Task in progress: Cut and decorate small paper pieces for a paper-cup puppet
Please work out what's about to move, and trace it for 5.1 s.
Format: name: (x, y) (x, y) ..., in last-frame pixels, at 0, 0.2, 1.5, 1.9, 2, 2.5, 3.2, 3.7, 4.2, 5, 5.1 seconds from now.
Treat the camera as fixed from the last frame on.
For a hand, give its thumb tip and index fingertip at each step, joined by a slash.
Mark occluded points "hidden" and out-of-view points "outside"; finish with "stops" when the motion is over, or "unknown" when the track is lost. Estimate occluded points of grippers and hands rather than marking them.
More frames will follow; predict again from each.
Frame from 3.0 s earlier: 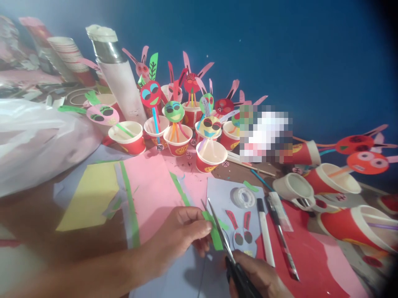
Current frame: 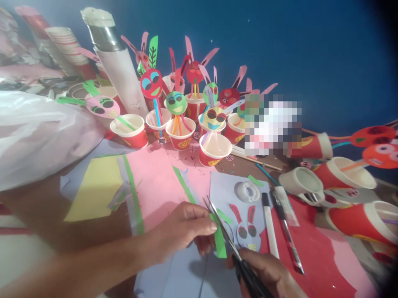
black-handled scissors: hidden hidden hidden hidden hidden (259, 239) (248, 251) (203, 262) (199, 274) stops
long green paper strip: (218, 238) (217, 239) (211, 243) (209, 241) (208, 241) (218, 231) (230, 268) (217, 235) (205, 203) (196, 189) (194, 189)
left hand: (219, 227)/(212, 247) (217, 228)/(211, 246) (212, 234)/(205, 248) (211, 235)/(205, 249) (211, 234)/(204, 248) (220, 228)/(210, 235) (235, 279)/(228, 277) unknown

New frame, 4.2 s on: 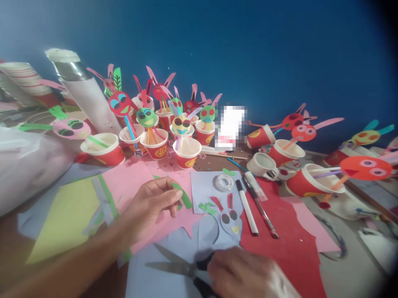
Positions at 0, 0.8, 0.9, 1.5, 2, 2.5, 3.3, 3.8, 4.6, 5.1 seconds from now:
long green paper strip: (182, 194) (174, 187) (172, 187) (170, 195) (171, 202) (168, 232) (174, 209) (184, 208) (195, 195) (192, 197)
short green paper strip: (208, 209) (208, 209) (208, 209) (205, 206) (200, 200) (189, 218) (194, 203) (187, 208) (195, 193) (191, 194)
left hand: (181, 190)/(177, 198) (173, 186)/(171, 192) (171, 185)/(169, 189) (168, 189)/(163, 193) (168, 202)/(172, 194) (192, 207)/(187, 217) (168, 180)/(182, 181) (164, 179)/(186, 177) (198, 197)/(190, 206) (194, 196)/(188, 205)
right hand: (224, 264)/(213, 268) (195, 225)/(190, 234) outside (206, 207)/(202, 204) (204, 200)/(205, 204) (201, 219)/(191, 229) (192, 212)/(200, 223) (182, 220)/(192, 237) (194, 206)/(202, 226) (196, 200)/(199, 219)

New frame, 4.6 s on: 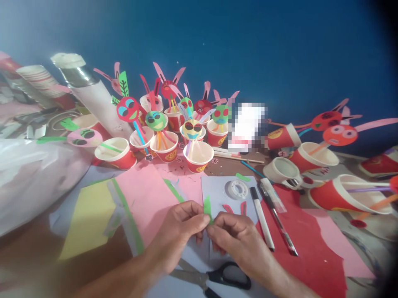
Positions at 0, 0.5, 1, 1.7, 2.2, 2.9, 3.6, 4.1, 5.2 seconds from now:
long green paper strip: (208, 211) (205, 212) (205, 216) (205, 218) stops
short green paper strip: (208, 208) (198, 207) (196, 211) (195, 213) stops
right hand: (207, 224)/(216, 245) (209, 218)/(212, 236) (209, 221)/(214, 240) (209, 226)/(216, 246) (210, 223)/(213, 247) (209, 226)/(216, 244) (210, 225)/(216, 246) (210, 224)/(216, 247) (210, 240)/(217, 255)

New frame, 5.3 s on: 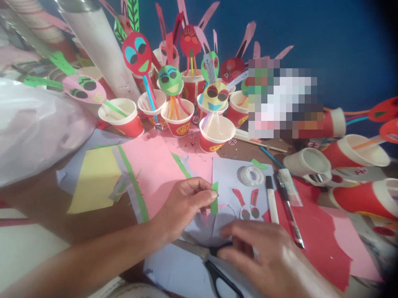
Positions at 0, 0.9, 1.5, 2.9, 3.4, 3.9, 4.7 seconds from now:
black-handled scissors: (205, 254) (205, 254) (205, 254) (210, 267) (213, 270) (223, 251) (239, 222)
long green paper strip: (215, 199) (220, 229) (227, 209) (204, 176) (207, 185) (210, 186) (219, 202)
short green paper strip: (215, 196) (227, 216) (228, 209) (205, 175) (209, 184) (211, 185) (220, 202)
left hand: (218, 193)/(213, 199) (232, 224)/(224, 227) (237, 214)/(228, 218) (200, 178)/(200, 185) (206, 187)/(202, 191) (207, 185)/(207, 191) (221, 203)/(216, 207)
right hand: (222, 245)/(223, 245) (229, 214)/(232, 219) (232, 204)/(234, 216) (232, 259)/(221, 244) (237, 261)/(220, 246) unknown

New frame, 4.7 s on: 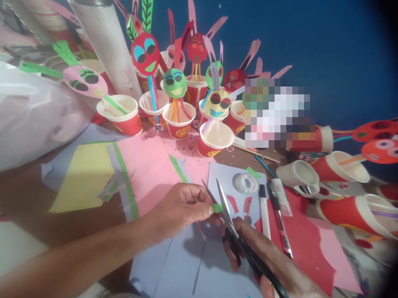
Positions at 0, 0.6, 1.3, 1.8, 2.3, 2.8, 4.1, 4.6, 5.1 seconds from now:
black-handled scissors: (233, 230) (233, 230) (234, 231) (235, 231) (237, 236) (243, 237) (275, 213) (268, 212) (243, 230)
long green paper strip: (216, 209) (216, 209) (215, 209) (215, 209) (214, 208) (214, 212) (229, 225) (224, 223) (208, 197)
short green paper strip: (217, 209) (217, 209) (216, 209) (216, 209) (214, 208) (215, 212) (229, 224) (224, 222) (208, 196)
left hand: (217, 209)/(212, 213) (219, 211)/(213, 215) (219, 212)/(213, 215) (215, 213)/(209, 217) (213, 212)/(208, 215) (211, 214)/(208, 219) (231, 241)/(234, 244) (234, 234)/(227, 238) (218, 207)/(215, 212)
right hand: (230, 231)/(222, 238) (244, 249)/(221, 240) (269, 289)/(226, 243) (257, 288)/(231, 249) (249, 294)/(229, 236) (256, 288)/(237, 237) (242, 235)/(249, 213) (237, 237)/(245, 213) (255, 263)/(229, 234)

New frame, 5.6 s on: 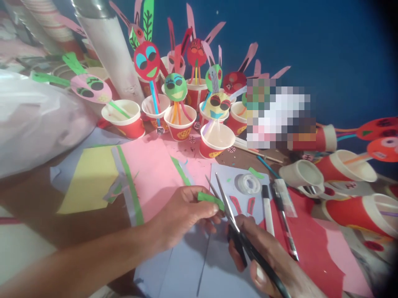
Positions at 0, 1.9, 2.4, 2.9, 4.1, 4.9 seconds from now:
black-handled scissors: (236, 228) (239, 229) hidden hidden (201, 283) (201, 283)
long green paper strip: (211, 199) (198, 183) (178, 165) (202, 193) (233, 240) (232, 231)
short green paper strip: (211, 199) (198, 182) (179, 164) (202, 193) (235, 239) (236, 228)
left hand: (220, 209)/(219, 211) (208, 188)/(205, 193) (194, 174)/(182, 170) (219, 203)/(208, 203) (229, 238)/(223, 245) (235, 236)/(220, 241)
right hand: (249, 265)/(232, 245) (233, 253)/(230, 234) unknown

